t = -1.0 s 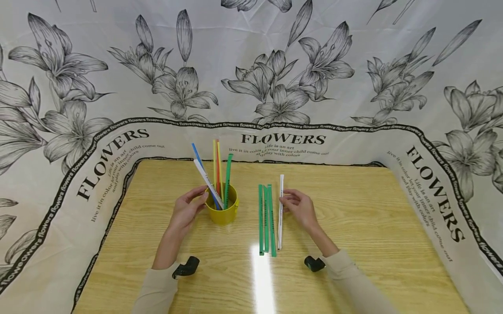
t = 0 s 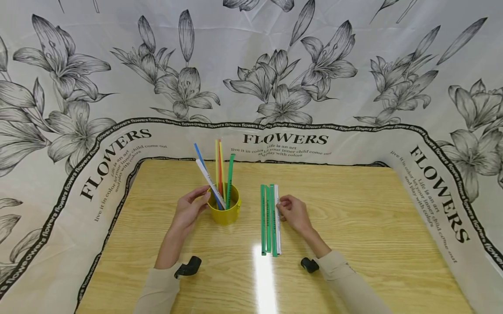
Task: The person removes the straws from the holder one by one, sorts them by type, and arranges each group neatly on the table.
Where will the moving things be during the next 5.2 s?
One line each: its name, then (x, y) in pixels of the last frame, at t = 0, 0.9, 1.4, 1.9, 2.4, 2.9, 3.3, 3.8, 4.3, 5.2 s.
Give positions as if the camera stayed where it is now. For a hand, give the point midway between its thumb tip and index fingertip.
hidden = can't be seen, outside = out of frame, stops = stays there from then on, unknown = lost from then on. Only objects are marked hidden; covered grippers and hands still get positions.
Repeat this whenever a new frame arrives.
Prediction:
green paper-wrapped straw: (229, 181) (229, 181) (229, 181) (229, 181) (229, 181) (230, 181) (234, 179) (244, 173) (257, 169) (276, 184)
right hand: (285, 202) (279, 188) (268, 178) (253, 174) (243, 174) (237, 177) (242, 173) (254, 164) (272, 156) (287, 167)

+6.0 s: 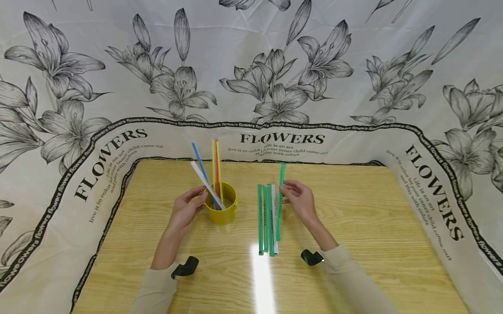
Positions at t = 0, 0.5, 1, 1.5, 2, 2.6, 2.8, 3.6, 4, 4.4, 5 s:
green paper-wrapped straw: (281, 201) (283, 211) (280, 216) (279, 218) (279, 222) stops
right hand: (289, 184) (291, 194) (287, 199) (285, 201) (287, 194) (280, 184) (277, 181) (258, 172) (246, 172) (233, 176) (221, 185)

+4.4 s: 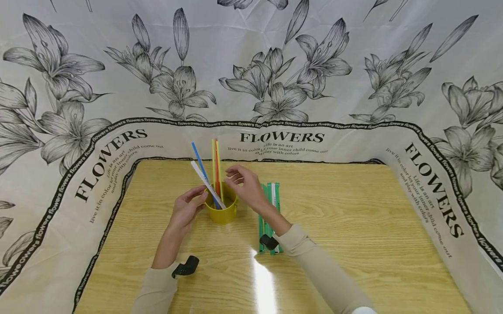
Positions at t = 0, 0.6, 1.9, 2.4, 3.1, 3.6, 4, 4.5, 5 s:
white paper-wrapped straw: (207, 185) (208, 184) (222, 177) (235, 170) (251, 163) (263, 170) (273, 176) (281, 188) (287, 199)
right hand: (233, 176) (221, 184) (230, 179) (242, 169) (261, 157) (273, 163) (282, 170) (290, 181) (295, 191)

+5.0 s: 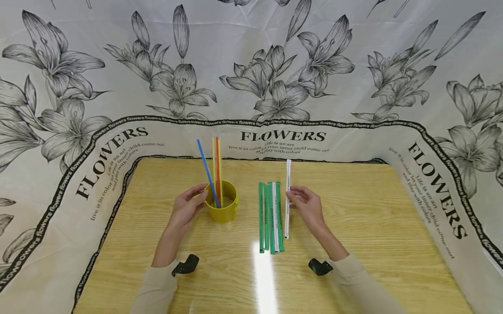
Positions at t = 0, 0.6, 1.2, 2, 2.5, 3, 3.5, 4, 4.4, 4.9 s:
white paper-wrapped straw: (288, 199) (289, 211) (286, 215) (286, 209) stops
right hand: (295, 190) (296, 201) (293, 206) (292, 195) (283, 184) (270, 175) (255, 172) (241, 171) (232, 172) (229, 173)

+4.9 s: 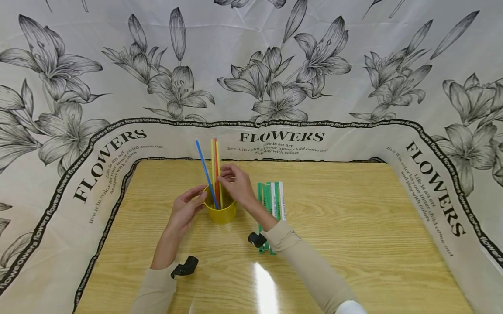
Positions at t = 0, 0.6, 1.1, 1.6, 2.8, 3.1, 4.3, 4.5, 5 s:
yellow plastic straw: (219, 174) (227, 173) (234, 165) (248, 159) (281, 180) (288, 186) (307, 208) (308, 211) (306, 216)
right hand: (227, 174) (234, 172) (240, 165) (258, 151) (291, 169) (297, 176) (315, 197) (315, 200) (314, 204)

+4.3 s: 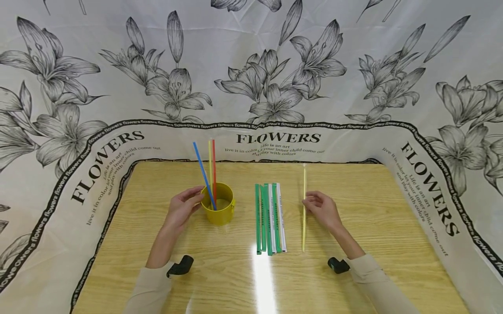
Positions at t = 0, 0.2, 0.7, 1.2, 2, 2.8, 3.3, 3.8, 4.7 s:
right hand: (311, 197) (312, 200) (311, 205) (312, 206) (305, 189) (283, 173) (267, 167) (250, 166) (226, 171)

